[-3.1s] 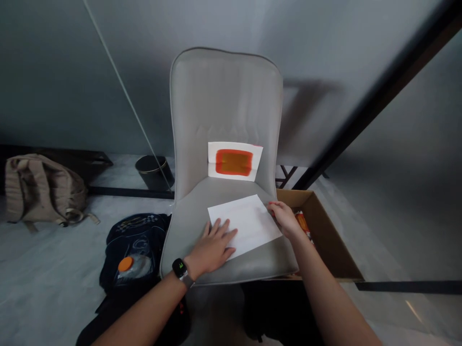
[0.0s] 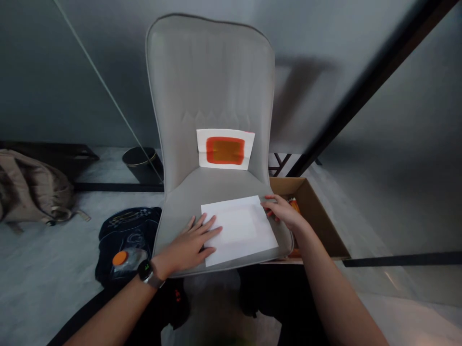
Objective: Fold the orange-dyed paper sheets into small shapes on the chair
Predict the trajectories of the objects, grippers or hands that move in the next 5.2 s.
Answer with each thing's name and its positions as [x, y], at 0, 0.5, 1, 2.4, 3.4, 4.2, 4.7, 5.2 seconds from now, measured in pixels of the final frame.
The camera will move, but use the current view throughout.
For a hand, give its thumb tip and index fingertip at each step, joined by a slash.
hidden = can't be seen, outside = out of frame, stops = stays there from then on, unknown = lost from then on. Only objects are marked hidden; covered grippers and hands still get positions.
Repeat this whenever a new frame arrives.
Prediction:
white paper sheet with orange and gold patch: [238, 230] [266, 218] [254, 218] [239, 219] stops
left hand: [214, 249]/[223, 229] [253, 236]/[254, 218] [239, 237]/[244, 221] [227, 228]/[222, 208] [229, 230]/[224, 209] [226, 224]/[224, 207] stops
right hand: [260, 202]/[263, 198] [286, 206]/[287, 212] [279, 204]/[260, 196] [234, 227]/[223, 218] [232, 226]/[224, 216] [241, 216]/[238, 204] [240, 216]/[238, 204] [235, 214]/[237, 200]

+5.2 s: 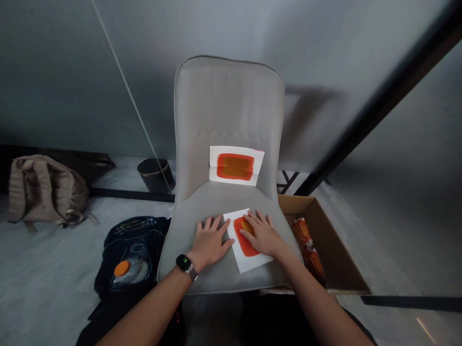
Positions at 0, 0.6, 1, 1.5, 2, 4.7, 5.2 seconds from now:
white paper sheet with orange and gold patch: [247, 238] [245, 237] [247, 237] [248, 237] [237, 234] [218, 232] [224, 233]
left hand: [233, 239]/[230, 221] [233, 238]/[230, 221] [233, 238]/[230, 219] [233, 233]/[230, 216] [220, 225]/[219, 210] [225, 221]/[225, 222] [225, 221]/[227, 220]
right hand: [241, 230]/[244, 216] [244, 234]/[250, 217] [255, 273]/[264, 245] [266, 245]/[268, 235] [244, 233]/[245, 214] [223, 247]/[223, 235] unknown

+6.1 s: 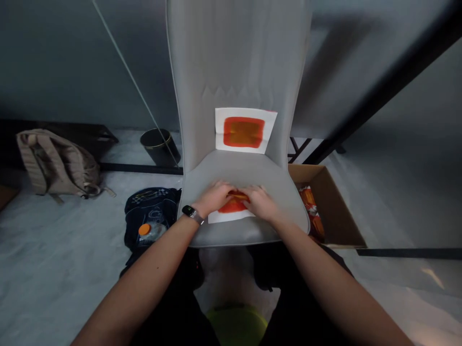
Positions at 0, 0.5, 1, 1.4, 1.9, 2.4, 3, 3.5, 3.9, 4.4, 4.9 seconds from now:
white paper sheet with orange and gold patch: [232, 206] [236, 207] [236, 209] [236, 209] [236, 209] [240, 206] [236, 209] [237, 209] [237, 208] [238, 194] [237, 206]
left hand: [234, 196]/[239, 194] [220, 203]/[226, 197] [229, 225]/[235, 212] [227, 220]/[234, 212] [228, 219]/[232, 214] [228, 216]/[235, 208] [226, 209]/[224, 195] [230, 166]/[241, 170] [224, 175]/[224, 171] [226, 187]/[231, 187] [229, 207]/[235, 195]
right hand: [244, 200]/[236, 193] [254, 199]/[243, 196] [250, 216]/[242, 210] [249, 217]/[242, 210] [250, 216]/[243, 212] [230, 221]/[224, 203] [238, 225]/[246, 195] unknown

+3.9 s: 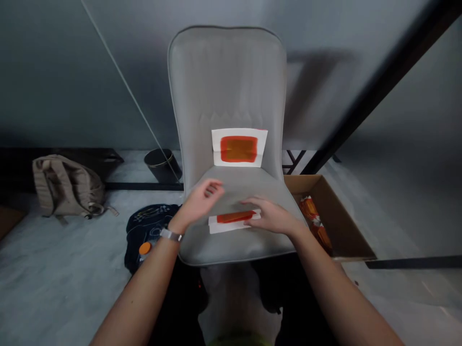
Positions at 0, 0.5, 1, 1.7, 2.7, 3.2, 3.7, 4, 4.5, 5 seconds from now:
white paper sheet with orange and gold patch: [234, 221] [236, 206] [236, 219] [235, 220] [238, 219] [236, 219] [238, 217] [239, 213] [238, 214] [240, 207]
left hand: [220, 190]/[220, 186] [223, 200]/[229, 200] [227, 219]/[233, 207] [227, 223]/[233, 211] [224, 225]/[225, 209] [228, 232]/[227, 206] [230, 199]/[233, 194] [244, 223]/[247, 210] [241, 222]/[241, 211] [241, 207]/[243, 201]
right hand: [244, 219]/[238, 201] [248, 205]/[241, 199] [249, 217]/[239, 209] [249, 223]/[239, 214] [216, 247]/[223, 208] [247, 241]/[247, 209] [255, 202]/[256, 207] [254, 198]/[254, 195] [251, 243]/[245, 223] [248, 211]/[248, 202]

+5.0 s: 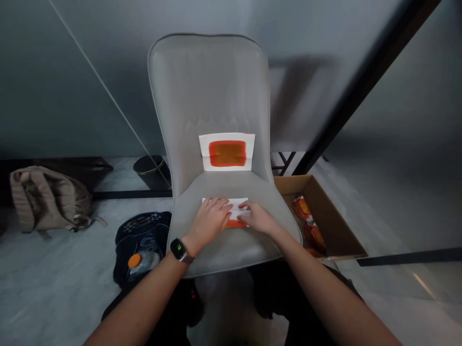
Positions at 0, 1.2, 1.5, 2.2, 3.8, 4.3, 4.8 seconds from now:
left hand: [231, 214]/[233, 208] [234, 237]/[230, 215] [242, 248]/[239, 224] [229, 235]/[234, 225] unknown
right hand: [240, 217]/[239, 208] [240, 239]/[236, 218] [251, 227]/[243, 217] [237, 199]/[236, 195] [247, 194]/[249, 199] [249, 195]/[250, 198] [249, 188]/[248, 193]

